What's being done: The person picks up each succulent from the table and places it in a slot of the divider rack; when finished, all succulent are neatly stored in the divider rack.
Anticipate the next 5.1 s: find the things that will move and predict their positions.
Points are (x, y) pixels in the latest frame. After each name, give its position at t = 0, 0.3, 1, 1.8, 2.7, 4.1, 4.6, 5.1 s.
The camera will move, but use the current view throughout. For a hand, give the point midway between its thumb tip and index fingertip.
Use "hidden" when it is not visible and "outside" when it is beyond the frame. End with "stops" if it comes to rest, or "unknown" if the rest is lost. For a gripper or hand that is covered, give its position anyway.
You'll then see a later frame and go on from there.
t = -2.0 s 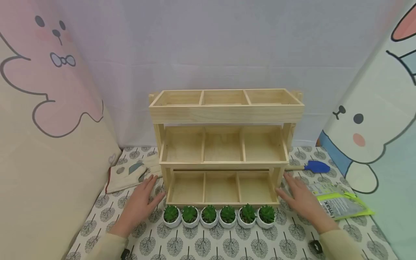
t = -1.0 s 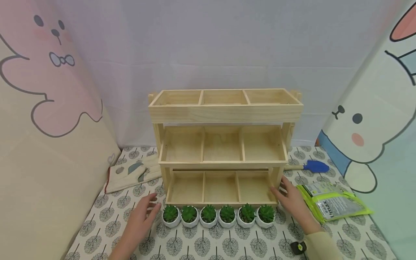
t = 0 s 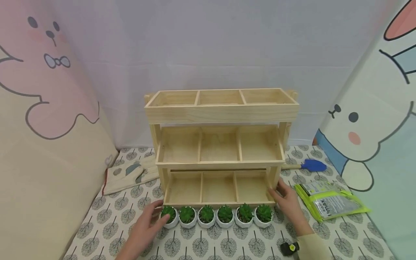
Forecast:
green succulent in white pot: (169, 217) (169, 217) (169, 217) (169, 217) (169, 216) (163, 206) (165, 201) (168, 197)
left hand: (165, 207) (167, 209) (168, 216) (169, 215) (169, 215) (163, 207) (164, 201) (168, 197)

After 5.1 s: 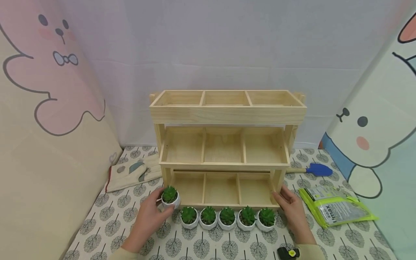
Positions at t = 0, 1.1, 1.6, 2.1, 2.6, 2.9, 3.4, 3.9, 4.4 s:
green succulent in white pot: (170, 197) (176, 192) (179, 189) (184, 187) (186, 188) stops
left hand: (170, 197) (176, 191) (179, 189) (184, 188) (187, 188) stops

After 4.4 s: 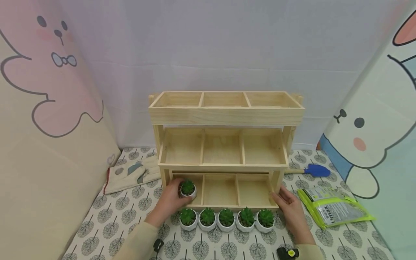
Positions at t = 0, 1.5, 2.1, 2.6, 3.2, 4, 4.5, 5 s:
left hand: (187, 190) (180, 197) (177, 204) (179, 211) (187, 216) (189, 218) stops

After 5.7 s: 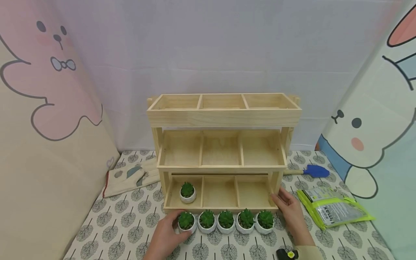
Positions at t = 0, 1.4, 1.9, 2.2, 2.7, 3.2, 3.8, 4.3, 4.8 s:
green succulent in white pot: (187, 222) (182, 210) (187, 204) (193, 201) (201, 197) (206, 194) (210, 191) (215, 191) (219, 191)
left hand: (189, 221) (184, 210) (189, 203) (194, 201) (201, 198) (206, 194) (211, 190) (217, 189) (220, 190)

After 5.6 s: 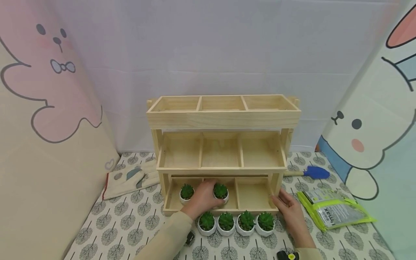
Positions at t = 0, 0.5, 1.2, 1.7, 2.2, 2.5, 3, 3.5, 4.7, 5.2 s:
left hand: (221, 192) (222, 192) (221, 190) (217, 191) (214, 195) (212, 198) (209, 203) (207, 208) (203, 218) (207, 222)

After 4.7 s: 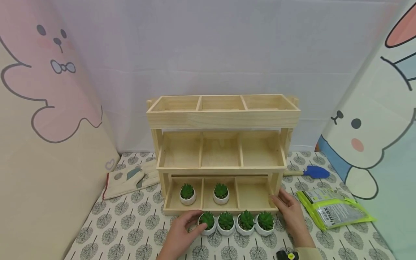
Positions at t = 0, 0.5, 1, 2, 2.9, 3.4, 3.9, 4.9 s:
green succulent in white pot: (207, 223) (207, 223) (207, 223) (206, 224) (204, 220) (207, 210) (218, 202) (244, 198)
left hand: (203, 218) (207, 221) (209, 224) (208, 224) (207, 219) (210, 210) (219, 202) (245, 199)

